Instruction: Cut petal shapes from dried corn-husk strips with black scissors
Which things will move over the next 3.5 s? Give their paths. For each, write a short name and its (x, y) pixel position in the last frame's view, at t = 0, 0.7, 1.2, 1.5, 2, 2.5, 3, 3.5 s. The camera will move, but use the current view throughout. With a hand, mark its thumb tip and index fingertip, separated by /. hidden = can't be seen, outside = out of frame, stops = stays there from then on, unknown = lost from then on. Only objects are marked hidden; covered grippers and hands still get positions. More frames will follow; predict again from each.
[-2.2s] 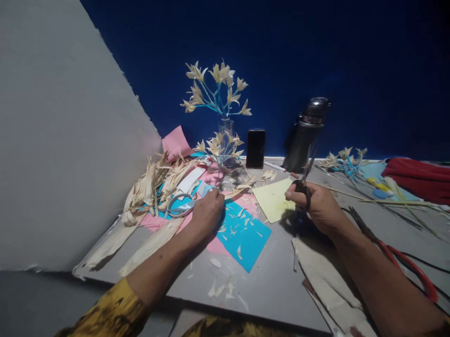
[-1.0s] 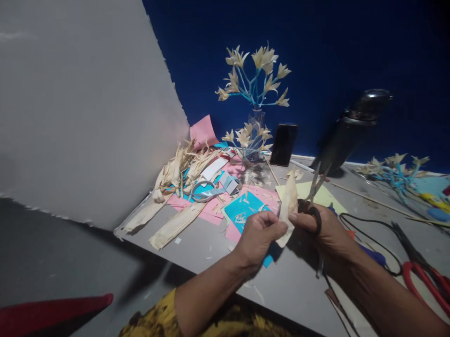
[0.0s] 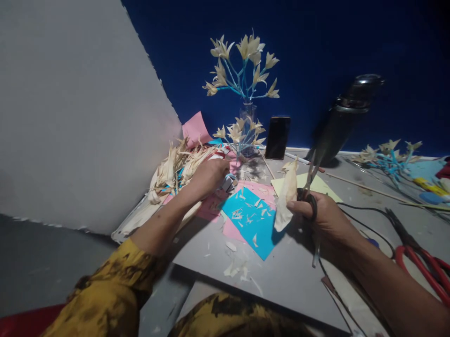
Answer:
black scissors: (307, 189) (304, 190) (302, 190) (298, 195) (284, 204) (285, 201) (291, 197) (295, 197)
wide dried corn-husk strip: (286, 197) (285, 198) (264, 193) stops
small corn-husk petal piece: hidden hidden (272, 193) (279, 207) (276, 210) (277, 213) (277, 209) (278, 209)
left hand: (226, 171)/(228, 175) (248, 173)/(249, 175) (270, 196)/(266, 192) (282, 210)/(278, 210) (276, 216)/(265, 225) stops
right hand: (287, 203)/(293, 206) (285, 205)/(288, 206) (282, 200)/(284, 198) (279, 210)/(285, 206) (290, 212)/(289, 207) (280, 217)/(280, 213) (282, 214)/(281, 208) (286, 212)/(283, 204)

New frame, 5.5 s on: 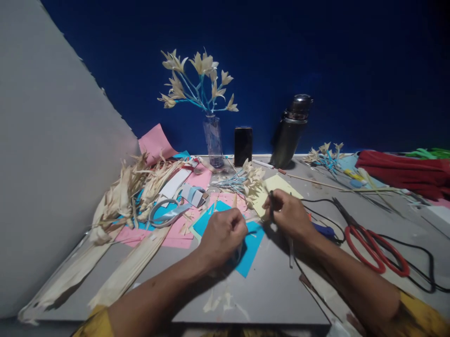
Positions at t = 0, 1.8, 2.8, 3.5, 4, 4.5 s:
black scissors: (271, 199) (279, 190) (276, 192) (272, 193) (272, 195) (280, 195)
small corn-husk petal piece: (256, 219) (262, 199) (260, 202) (259, 205) (258, 207) (261, 204)
small corn-husk flower bouquet: (244, 182) (193, 144) (194, 144) (189, 141) stops
left hand: (239, 223)/(239, 231) (200, 159)/(198, 156) (202, 161)/(200, 160) (198, 159)/(195, 158) unknown
right hand: (269, 212)/(266, 209) (272, 198)/(272, 199) (270, 202)/(270, 203) stops

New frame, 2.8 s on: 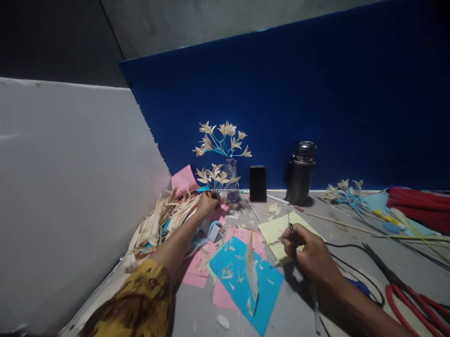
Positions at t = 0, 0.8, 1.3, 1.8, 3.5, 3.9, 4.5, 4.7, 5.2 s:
black scissors: (291, 231) (288, 233) (288, 234) (295, 234) (277, 247) (296, 227) (292, 234) (277, 248) (283, 245)
small corn-husk petal piece: (276, 242) (275, 245) (274, 246) (277, 244) (270, 260) (267, 259) (269, 257) (268, 260) (269, 257)
right hand: (286, 242)/(287, 243) (284, 243)/(285, 246) (284, 245)/(284, 247) (284, 244)/(284, 244) (278, 264)/(277, 260) (289, 245)/(286, 241) (286, 249)/(282, 242) (275, 262)/(274, 256) (275, 254)/(276, 251)

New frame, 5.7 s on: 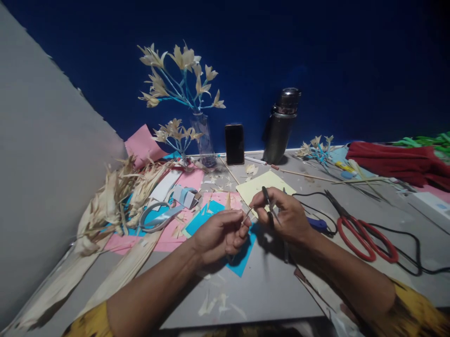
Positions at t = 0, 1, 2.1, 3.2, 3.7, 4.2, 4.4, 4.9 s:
black scissors: (269, 201) (263, 197) (241, 220) (242, 221) (268, 197) (268, 194) (260, 197) (242, 219)
small corn-husk petal piece: (249, 212) (240, 206) (216, 193) (216, 192) (238, 207) (248, 221) (240, 209) (231, 200)
left hand: (244, 214)/(248, 224) (244, 211)/(237, 219) (223, 195)/(216, 202) (224, 195)/(218, 201) (241, 211)/(234, 214) (247, 225)/(242, 226) (240, 211)/(235, 212) (234, 205)/(229, 208)
right hand: (261, 210)/(257, 208) (243, 219)/(251, 212) (236, 243)/(249, 249) (232, 237)/(256, 250) (243, 218)/(250, 211) (249, 218)/(256, 212) (246, 210)/(249, 217) (230, 233)/(242, 248)

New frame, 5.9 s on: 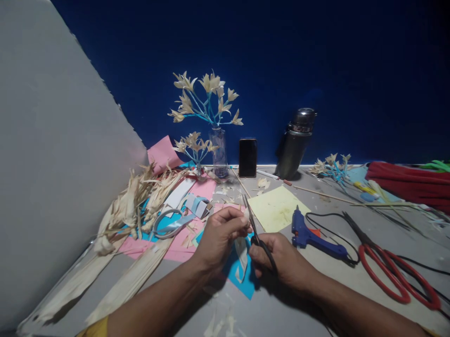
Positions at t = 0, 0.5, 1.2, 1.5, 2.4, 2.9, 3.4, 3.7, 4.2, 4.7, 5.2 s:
black scissors: (256, 235) (256, 236) (257, 235) (280, 210) (288, 215) (295, 213) (298, 211) (286, 217) (260, 234) stops
small corn-husk petal piece: (245, 214) (245, 215) (247, 216) (255, 228) (259, 235) (260, 230) (256, 222) (255, 222) (244, 210) stops
left hand: (249, 220)/(243, 222) (250, 220)/(243, 223) (249, 223)/(242, 223) (253, 234)/(250, 234) (265, 241)/(260, 244) (261, 235)/(258, 235) (264, 232)/(258, 229) (262, 228)/(254, 233) (253, 220)/(247, 223) stops
right hand: (244, 251)/(257, 268) (245, 255)/(259, 269) (245, 250)/(262, 275) (258, 232)/(263, 227) (263, 239)/(269, 233) (264, 235)/(272, 230) (266, 226)/(272, 226) (257, 232)/(265, 230) (253, 247)/(259, 266) (247, 254)/(259, 269) (250, 256)/(265, 270)

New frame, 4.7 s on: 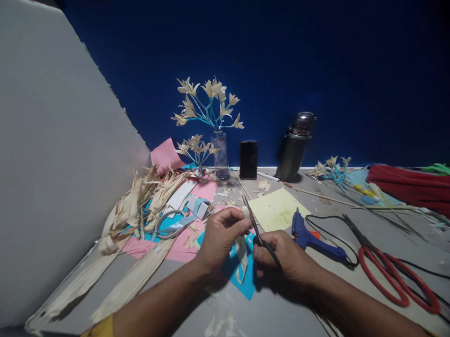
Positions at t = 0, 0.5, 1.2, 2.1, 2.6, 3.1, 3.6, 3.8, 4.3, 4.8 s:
black scissors: (259, 237) (259, 236) (261, 233) (262, 231) (258, 240) (258, 241) (257, 244) (258, 244) (282, 214) (280, 214)
small corn-husk petal piece: (245, 213) (246, 212) (246, 213) (244, 218) (240, 217) (240, 219) (239, 219) (239, 220) (254, 221) (258, 224)
left hand: (253, 222)/(246, 226) (253, 223)/(245, 225) (247, 221)/(244, 224) (241, 218)/(238, 217) (237, 218)/(232, 218) (239, 216)/(233, 218) (238, 216)/(233, 218) (238, 218)/(233, 218) (251, 223)/(246, 221) (258, 227)/(251, 228)
right hand: (247, 255)/(259, 270) (250, 257)/(264, 270) (252, 251)/(265, 266) (259, 243)/(260, 260) (250, 261)/(264, 280) (251, 262)/(267, 281) (254, 266)/(273, 283) (255, 269)/(275, 285) (258, 233)/(264, 227) (261, 225)/(264, 230)

